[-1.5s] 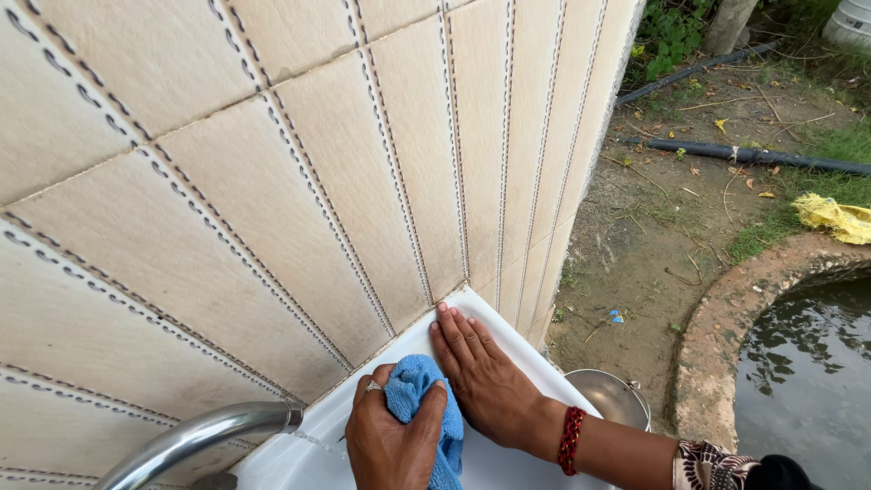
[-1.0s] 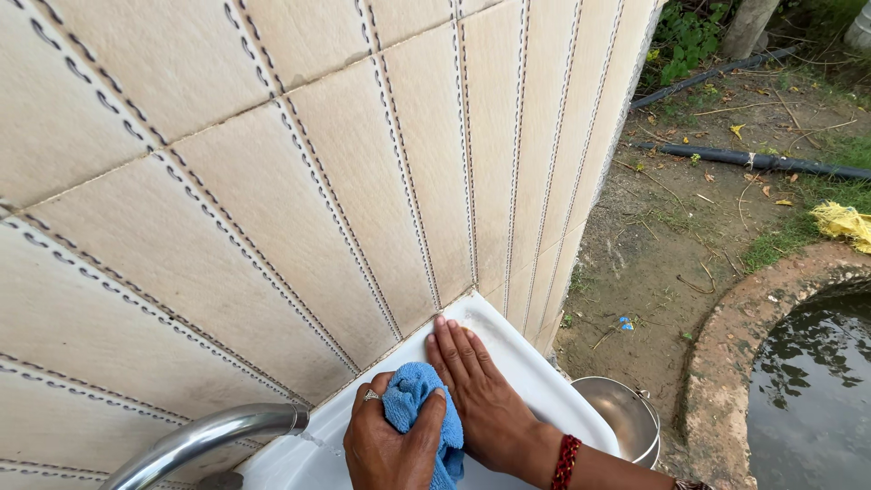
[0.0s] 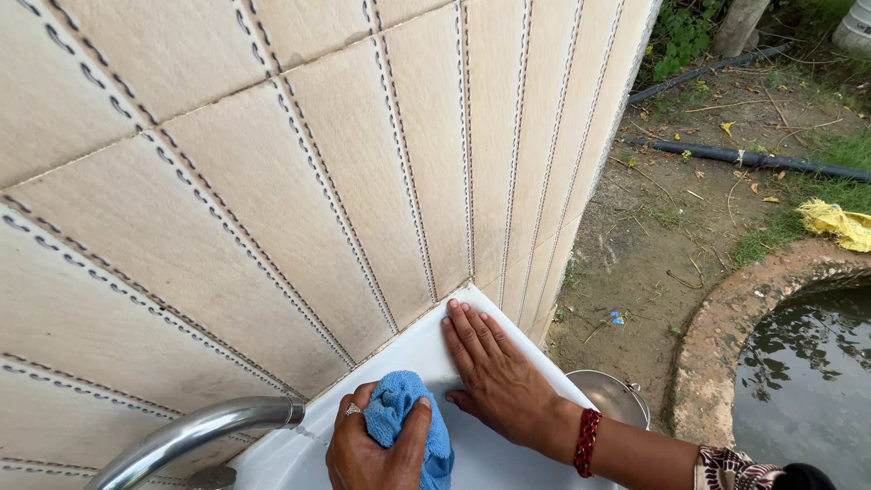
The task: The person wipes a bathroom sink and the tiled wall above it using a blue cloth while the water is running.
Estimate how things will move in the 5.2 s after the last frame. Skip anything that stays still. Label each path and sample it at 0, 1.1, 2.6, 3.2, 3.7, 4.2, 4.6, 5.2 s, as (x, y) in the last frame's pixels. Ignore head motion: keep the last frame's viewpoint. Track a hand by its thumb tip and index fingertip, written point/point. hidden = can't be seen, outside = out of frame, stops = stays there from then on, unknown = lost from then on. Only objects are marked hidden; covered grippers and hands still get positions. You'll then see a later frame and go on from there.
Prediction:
blue cloth: (407, 419) (374, 488) outside outside outside outside outside outside
left hand: (426, 400)/(396, 388) (385, 481)/(349, 463) outside outside outside outside outside outside
right hand: (444, 406)/(440, 328) outside/(407, 488) outside outside outside outside outside/(481, 486) outside/(455, 444)

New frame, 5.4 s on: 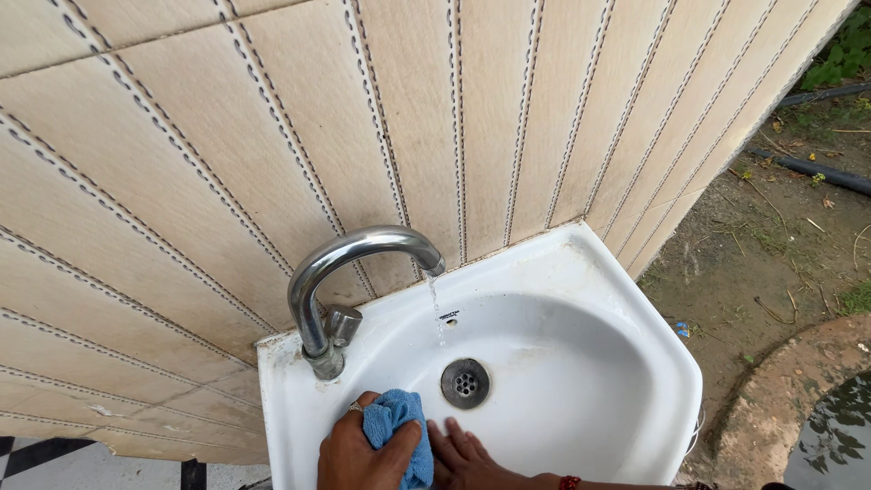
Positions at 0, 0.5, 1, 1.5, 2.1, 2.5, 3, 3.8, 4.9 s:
blue cloth: (399, 429) (424, 429) (431, 425) (448, 409) (429, 409) (453, 408) (451, 413) (404, 429) (390, 426)
orange-brown soap bar: (487, 439) (487, 439) (487, 439) (487, 439) (487, 439) (487, 439) (562, 371) hidden (284, 396)
left hand: (414, 419)/(396, 409) (438, 426)/(423, 426) (447, 421)/(435, 428) (467, 394)/(450, 394) (444, 402)/(433, 407) (477, 405)/(434, 383) (475, 408)/(430, 385) (409, 405)/(407, 412) (386, 398)/(382, 389)
right hand: outside/(438, 439) (549, 457)/(536, 400) (577, 453)/(556, 408) (507, 435)/(485, 387) (509, 467)/(480, 457) (546, 440)/(521, 409) (549, 450)/(541, 400) outside/(522, 489) (367, 425)/(353, 392)

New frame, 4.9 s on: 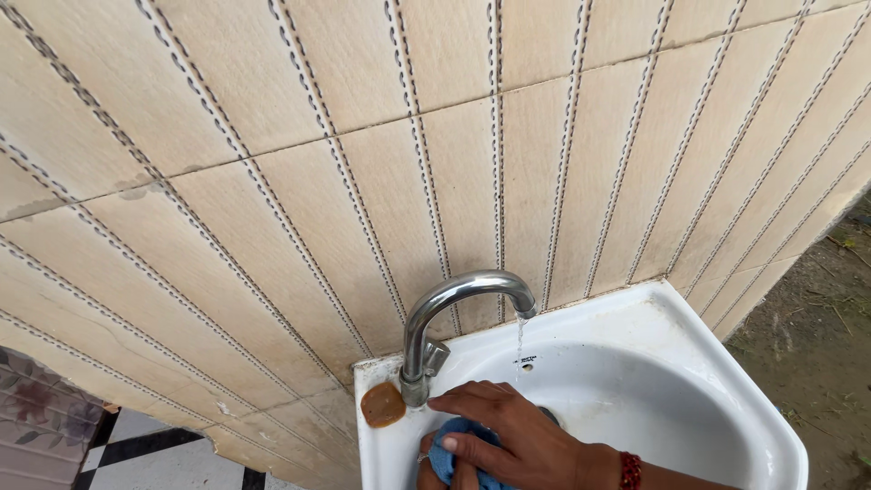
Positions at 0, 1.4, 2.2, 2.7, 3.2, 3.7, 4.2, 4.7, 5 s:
blue cloth: (463, 453) (643, 401) (644, 407) (638, 394) (633, 360) (635, 377) (636, 377) (638, 379) (628, 376)
left hand: (455, 428)/(450, 419) (586, 352)/(582, 321) (579, 339)/(578, 337) (579, 336)/(582, 332) (577, 338)/(583, 328) (578, 339)/(577, 330) (583, 332)/(579, 324) stops
right hand: (455, 442)/(439, 411) (652, 346)/(665, 331) (668, 369)/(671, 348) (645, 332)/(651, 316) (651, 291)/(663, 285) (647, 313)/(659, 295) (631, 333)/(625, 308) (646, 335)/(645, 310) (632, 328)/(624, 304)

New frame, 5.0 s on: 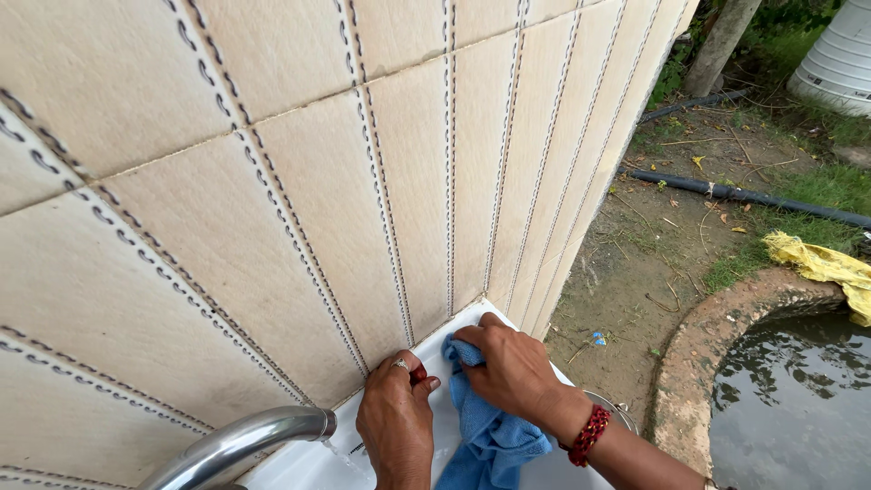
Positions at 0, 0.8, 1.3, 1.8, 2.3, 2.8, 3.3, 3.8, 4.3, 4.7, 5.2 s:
blue cloth: (487, 423) (496, 428) (498, 443) (451, 452) (466, 455) (448, 465) (501, 457) (511, 460) (496, 460) (474, 459) (491, 450)
left hand: (432, 381)/(419, 382) (436, 386)/(422, 382) (430, 391)/(420, 382) (403, 408)/(395, 373) (388, 414)/(392, 373) (398, 400)/(397, 378) (427, 400)/(427, 385) (418, 394)/(429, 368) (416, 396)/(428, 372) (417, 395)/(432, 367) (412, 401)/(428, 370)
right hand: (477, 366)/(463, 339) (487, 376)/(470, 341) (485, 401)/(473, 371) (435, 401)/(418, 372) (458, 394)/(443, 373) (441, 415)/(415, 384) (528, 415)/(503, 372) (536, 420)/(520, 384) (519, 415)/(506, 388) (472, 401)/(459, 372) (515, 381)/(497, 345)

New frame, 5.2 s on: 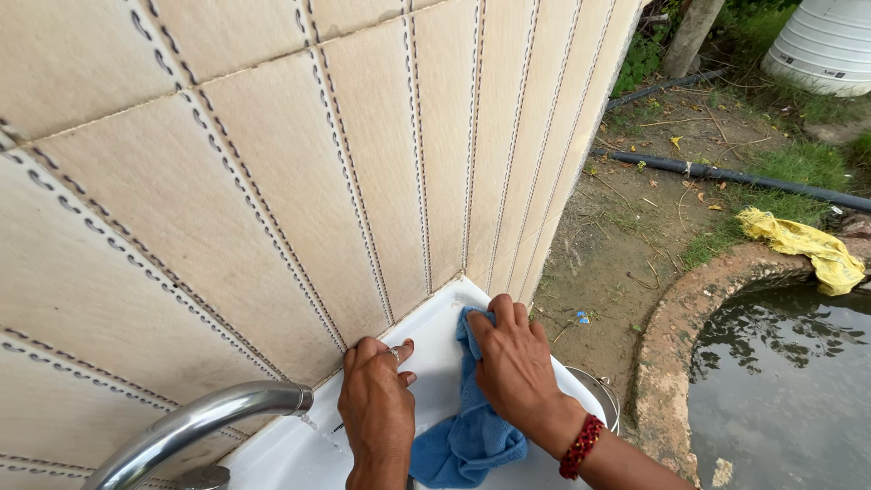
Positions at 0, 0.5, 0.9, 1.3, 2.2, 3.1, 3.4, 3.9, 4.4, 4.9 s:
blue cloth: (470, 422) (469, 414) (468, 412) (471, 414) (446, 424) (433, 435) (456, 413) (493, 429) (457, 433) (445, 437)
left hand: (391, 378)/(406, 348) (396, 375)/(407, 345) (395, 369)/(404, 352) (393, 376)/(405, 346) (394, 389)/(407, 348) (387, 376)/(378, 339) (407, 393)/(386, 353) (405, 386)/(392, 357) (400, 369)/(399, 352) (387, 368)/(393, 351)
right hand: (492, 355)/(474, 320) (484, 350)/(472, 317) (490, 346)/(471, 314) (492, 355)/(455, 324) (452, 382)/(428, 345) (417, 372)/(416, 355) (448, 331)/(449, 310) (518, 378)/(498, 351) (456, 376)/(435, 356) (432, 374)/(410, 355)

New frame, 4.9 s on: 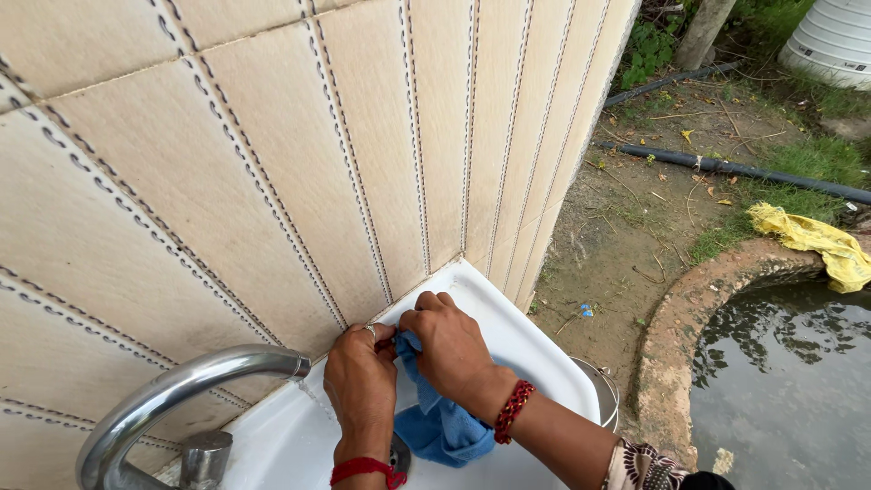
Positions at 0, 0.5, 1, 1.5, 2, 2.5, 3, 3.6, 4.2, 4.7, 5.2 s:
blue cloth: (440, 412) (457, 397) (464, 399) (467, 399) (478, 405) (471, 401) (458, 407) (418, 320) (435, 320) (437, 321) (437, 327)
left hand: (383, 345)/(389, 329) (389, 345)/(393, 332) (384, 349)/(393, 334) (388, 352)/(393, 336) (390, 351)/(391, 336) (393, 353)/(395, 335) (415, 379)/(394, 348) (437, 311)/(416, 281) (452, 328)/(446, 291) (458, 318)/(449, 287) (458, 326)/(446, 295)
right hand: (427, 352)/(405, 332) (472, 320)/(458, 288) (475, 332)/(467, 307) (472, 325)/(460, 299) (505, 369)/(493, 323) (500, 362)/(471, 308) (463, 378)/(430, 335) (472, 281)/(475, 256) (475, 280)/(467, 258) (481, 268)/(470, 258) (479, 273)/(469, 260)

